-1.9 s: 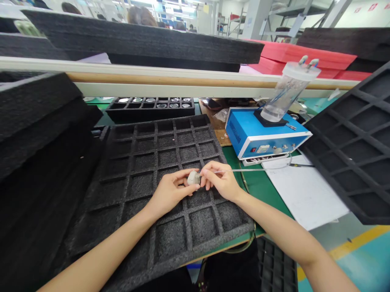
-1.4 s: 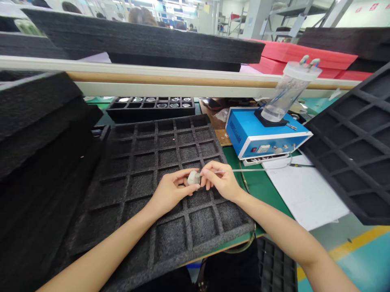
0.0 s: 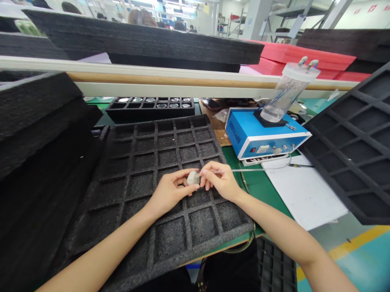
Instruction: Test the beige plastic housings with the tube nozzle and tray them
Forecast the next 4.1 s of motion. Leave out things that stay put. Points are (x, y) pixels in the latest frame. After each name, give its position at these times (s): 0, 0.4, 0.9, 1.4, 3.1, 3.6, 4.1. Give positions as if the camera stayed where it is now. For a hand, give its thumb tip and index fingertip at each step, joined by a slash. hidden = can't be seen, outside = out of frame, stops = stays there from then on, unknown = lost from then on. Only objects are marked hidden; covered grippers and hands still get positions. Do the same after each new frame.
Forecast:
beige plastic housing: (193, 178) (193, 179) (193, 179) (193, 179) outside outside outside
left hand: (200, 186)/(200, 170) (200, 187)/(200, 171) (200, 186)/(200, 171) (199, 187)/(199, 171) outside unknown
right hand: (201, 172)/(203, 177) (201, 171)/(203, 177) (201, 171)/(202, 178) (200, 171)/(202, 177) (205, 160)/(202, 171) stops

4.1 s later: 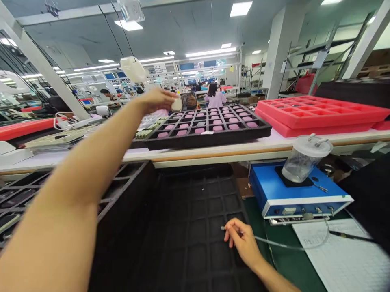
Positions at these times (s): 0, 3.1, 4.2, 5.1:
nozzle on clear tube: (224, 229) (224, 240) (222, 244) (222, 243)
beige plastic housing: (177, 104) outside stops
right hand: (226, 223)/(225, 232) (227, 243)/(227, 240) stops

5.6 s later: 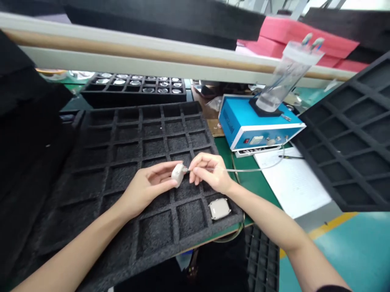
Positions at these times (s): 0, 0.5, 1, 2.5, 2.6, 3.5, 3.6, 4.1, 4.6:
nozzle on clear tube: (186, 170) (185, 170) (186, 171) (185, 171) (185, 171) (186, 167) (202, 151) (209, 148) (213, 148)
beige plastic housing: (178, 174) (179, 174) (178, 174) (178, 174) (178, 174) (177, 174) (172, 168) (211, 179) (201, 169)
left hand: (180, 181)/(182, 163) (180, 182)/(181, 164) (180, 183)/(182, 164) (180, 183)/(182, 164) (179, 183)/(182, 164) (178, 181)/(179, 161) (177, 177)/(175, 158) (216, 188)/(211, 175) (204, 165)/(206, 158)
right hand: (192, 171)/(192, 171) (189, 172)/(191, 172) (190, 172)/(190, 172) (190, 172)/(191, 172) (190, 173)/(191, 172) (194, 167)/(194, 166) (207, 155)/(206, 155) (216, 152)/(215, 153) (219, 152)/(218, 152)

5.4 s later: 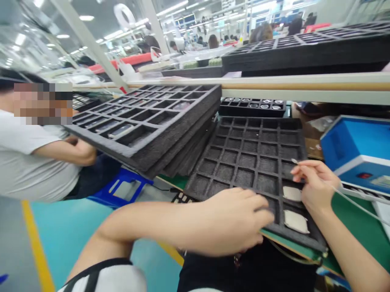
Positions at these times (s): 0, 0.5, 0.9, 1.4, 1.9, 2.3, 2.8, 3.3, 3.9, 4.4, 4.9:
nozzle on clear tube: (295, 161) (289, 164) (286, 164) (284, 167) stops
beige plastic housing: (106, 126) (102, 127) (77, 92) (271, 156) (273, 169) stops
left hand: (266, 236)/(279, 224) (113, 128)/(104, 122) (114, 116)/(84, 78) (273, 162)/(270, 150) (273, 174)/(277, 161) (273, 175)/(278, 162) (273, 175)/(278, 162) (273, 175)/(278, 161) (274, 174)/(277, 161) stops
right hand: (301, 166)/(300, 165) (293, 167)/(294, 167) (290, 168)/(291, 168) (290, 170)/(288, 172) (291, 169)/(289, 172) (289, 168)/(286, 171) (288, 167)/(287, 171) (288, 167)/(286, 171) (289, 169)/(287, 170) stops

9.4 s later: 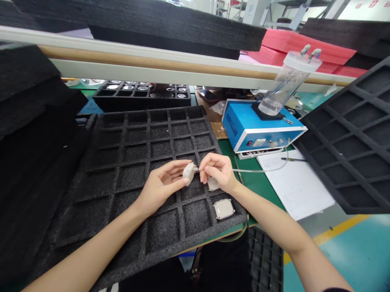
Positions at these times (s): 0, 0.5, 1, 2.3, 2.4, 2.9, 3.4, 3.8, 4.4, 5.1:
nozzle on clear tube: (196, 169) (196, 169) (219, 148) (198, 161) (197, 161) (198, 162) (199, 163) (199, 168) (197, 171) (198, 172)
beige plastic housing: (189, 173) (189, 173) (185, 169) hidden hidden hidden hidden hidden (202, 165) (202, 165)
beige plastic housing: hidden hidden hidden hidden hidden hidden outside (183, 167) (191, 174) (191, 174)
left hand: (191, 180)/(191, 163) (191, 180)/(191, 163) (184, 162)/(189, 159) unknown
right hand: (203, 168)/(202, 170) (202, 169)/(201, 171) (226, 151)/(223, 152) (203, 161)/(201, 162) (203, 161)/(201, 161) (202, 162)/(201, 162) (204, 164)/(202, 166) (206, 169)/(205, 169) (205, 169)/(204, 173) (206, 171)/(204, 174)

